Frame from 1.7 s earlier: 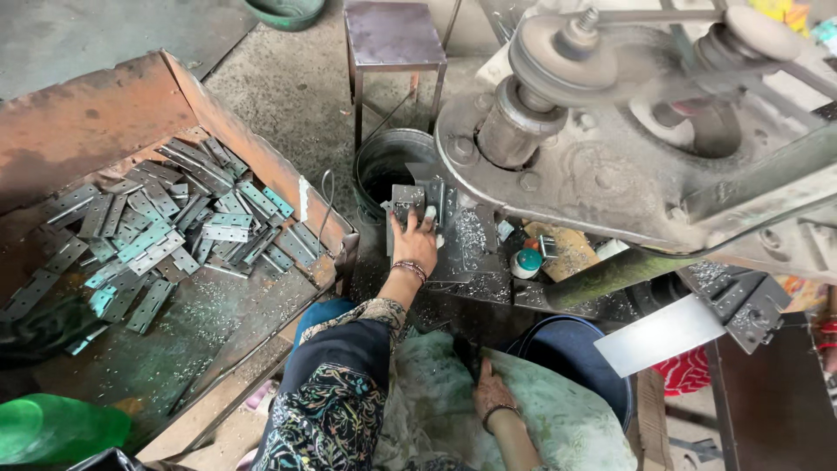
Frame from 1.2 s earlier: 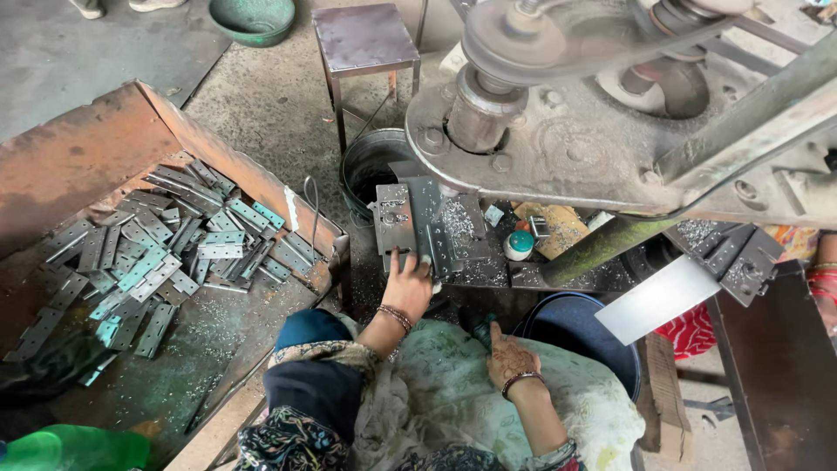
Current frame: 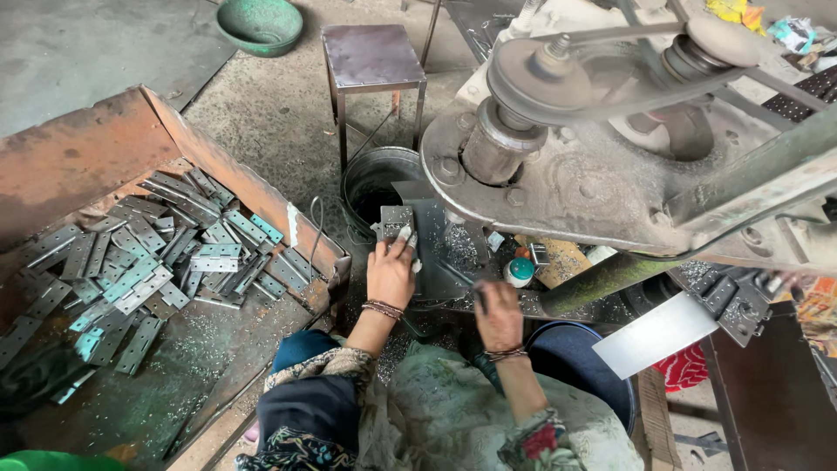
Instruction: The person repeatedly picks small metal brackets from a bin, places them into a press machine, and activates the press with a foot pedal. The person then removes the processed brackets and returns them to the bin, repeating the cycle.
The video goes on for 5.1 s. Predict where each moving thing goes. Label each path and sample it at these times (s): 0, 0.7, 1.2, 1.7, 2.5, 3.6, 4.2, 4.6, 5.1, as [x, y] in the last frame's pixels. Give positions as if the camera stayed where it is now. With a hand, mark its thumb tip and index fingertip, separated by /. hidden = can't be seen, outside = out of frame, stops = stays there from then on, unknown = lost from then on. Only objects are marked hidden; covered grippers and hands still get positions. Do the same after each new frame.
steel hinge with holes: [456, 273] [434, 262] [432, 249] [432, 236] [431, 222] stops
steel hinge with holes: hidden hidden hidden hidden hidden hidden [218, 333] [215, 314] [215, 318]
machine lever with dark green grip: [481, 360] [484, 365] [481, 367] [481, 367] [470, 371] [500, 354] [497, 353] [500, 353] [491, 351]
left hand: [406, 267]/[408, 247] [428, 290]/[421, 281] [427, 280]/[422, 270] [425, 265]/[417, 267] [425, 269]/[421, 251] [284, 295]/[277, 277] [211, 349]/[212, 335] [221, 326]/[213, 310] [228, 348]/[212, 317]
right hand: [477, 299]/[477, 284] [488, 389]/[498, 357] [484, 398]/[494, 364] [482, 401]/[489, 365] [477, 399]/[488, 365] [507, 375]/[508, 342] [504, 374]/[508, 341] [507, 372]/[510, 339] [498, 375]/[504, 340]

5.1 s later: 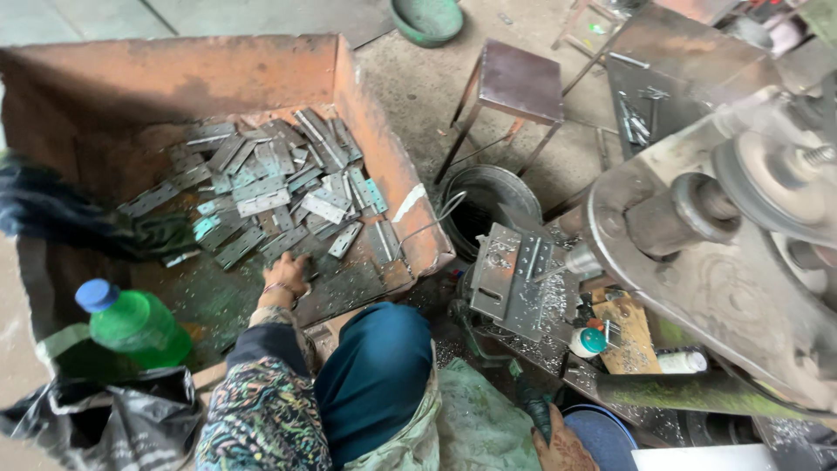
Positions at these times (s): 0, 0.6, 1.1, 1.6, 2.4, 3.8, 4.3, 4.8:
steel hinge with holes: [532, 259] [532, 259] [532, 259] [532, 259] [535, 250] [535, 236] [532, 231] [531, 228]
steel hinge with holes: [310, 254] [399, 230] [536, 311] [523, 295] [524, 290] [529, 277] [528, 272] [527, 269]
machine lever with dark green grip: [534, 403] [530, 402] [532, 405] [532, 409] [520, 408] [509, 408] stops
left hand: [310, 284]/[308, 251] [399, 242]/[401, 210] [501, 293]/[517, 276] [506, 325]/[521, 310] [508, 321]/[503, 309] [510, 306]/[503, 298] [510, 307]/[502, 300] [513, 300]/[506, 293]
right hand: [534, 430]/[551, 400] [529, 430]/[549, 401] [529, 432]/[548, 402] [529, 430]/[547, 402] [507, 427]/[525, 424] [504, 426]/[523, 410] stops

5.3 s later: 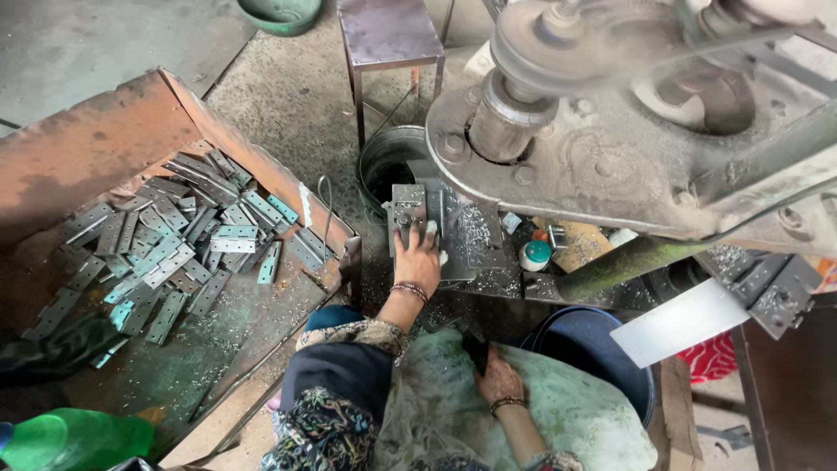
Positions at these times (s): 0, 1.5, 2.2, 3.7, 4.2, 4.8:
steel hinge with holes: [439, 213] [443, 205] [447, 249] [449, 250] [444, 236] [443, 224]
machine lever with dark green grip: [476, 351] [477, 351] [488, 344] [480, 329] [477, 351] [477, 352]
left hand: [435, 258]/[433, 242] [434, 248]/[432, 224] [435, 286]/[436, 267] [442, 285]/[436, 257] [438, 271]/[434, 252] [440, 260]/[436, 240]
right hand: [475, 369]/[491, 342] [477, 366]/[491, 340] [482, 360]/[499, 344] [477, 335]/[485, 307] [481, 376]/[494, 343] [482, 371]/[498, 341]

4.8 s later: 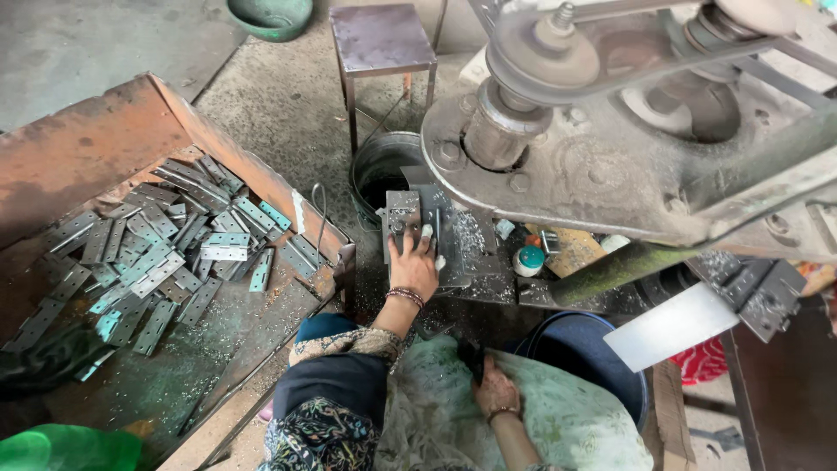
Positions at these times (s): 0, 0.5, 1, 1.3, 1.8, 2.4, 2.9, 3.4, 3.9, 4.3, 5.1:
steel hinge with holes: [437, 230] [436, 217] [434, 214] [435, 210] [436, 210] [436, 210] [436, 210] [436, 210] [436, 210] [436, 210] [435, 202]
steel hinge with holes: [262, 270] [262, 270] [262, 270] [262, 270] [262, 270] [262, 265] [240, 307] [230, 311] [341, 231] [447, 258] [440, 247]
machine lever with dark green grip: [472, 358] [475, 356] [484, 352] [472, 358] [491, 344] [500, 337] [501, 338] [491, 336] [482, 341] [482, 344] [476, 354]
left hand: [434, 267]/[431, 247] [432, 251]/[427, 237] [434, 264]/[430, 243] [437, 254]/[434, 233] [329, 245]/[323, 227] [258, 280]/[253, 270] [229, 324]/[228, 309] [225, 321]/[209, 304] [353, 264]/[337, 242] [438, 294]/[447, 273] [435, 280]/[426, 270]
right hand: [477, 377]/[493, 348] [477, 377]/[491, 352] [481, 374]/[494, 352] [472, 376]/[488, 350] [489, 365]/[503, 340] [499, 358]/[509, 330] [500, 355]/[512, 328] [491, 355]/[504, 333] [481, 361]/[498, 343] [480, 363]/[496, 345] [476, 375]/[490, 350]

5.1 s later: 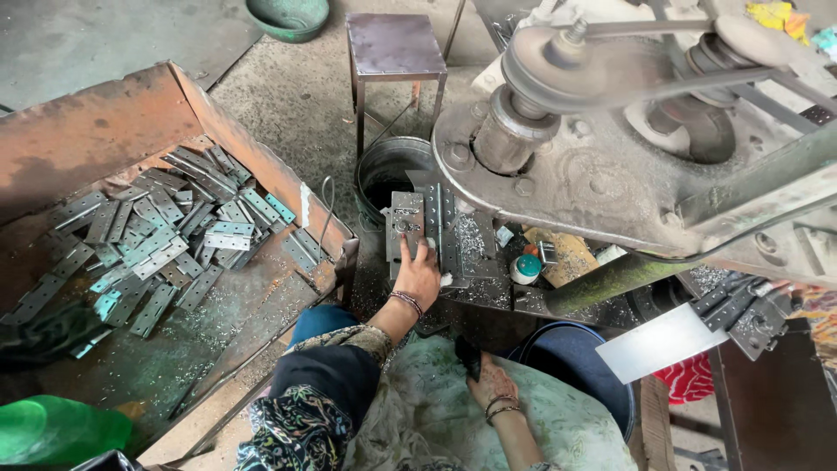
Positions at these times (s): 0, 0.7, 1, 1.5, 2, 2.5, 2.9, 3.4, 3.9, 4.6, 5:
steel hinge with holes: [441, 249] [442, 249] [442, 248] [442, 247] [437, 232] [439, 234] [440, 232] [436, 224] stops
left hand: [434, 280]/[426, 270] [435, 278]/[427, 269] [442, 280]/[437, 271] [436, 283]/[429, 272] [433, 259]/[429, 246] [434, 270]/[425, 265] [434, 263]/[428, 258] [432, 260]/[425, 255] [439, 257]/[431, 250] stops

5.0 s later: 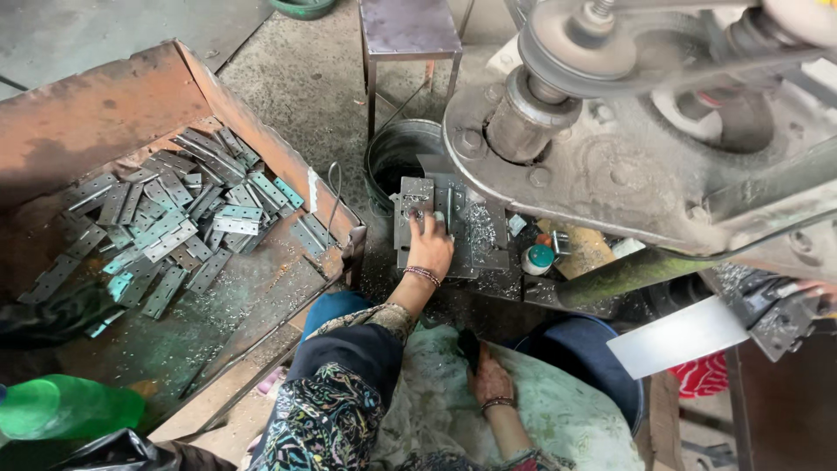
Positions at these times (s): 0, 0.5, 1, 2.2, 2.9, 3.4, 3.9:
steel hinge with holes: [449, 209] [448, 197] [449, 198] [472, 260] [456, 248] [453, 239] [449, 236]
machine lever with dark green grip: [469, 348] [473, 348] [472, 347] [487, 348] [478, 329] [478, 354] [475, 357]
left hand: [447, 247]/[441, 239] [442, 228]/[440, 223] [439, 227]/[439, 210] [442, 255]/[447, 243] [447, 277]/[442, 255] [445, 273]/[440, 250] [441, 269]/[439, 247]
right hand: [466, 369]/[482, 337] [478, 361]/[491, 330] [470, 365]/[486, 336] [490, 294]/[503, 274] [478, 338]/[486, 311] [482, 384]/[503, 360] [491, 386]/[500, 360]

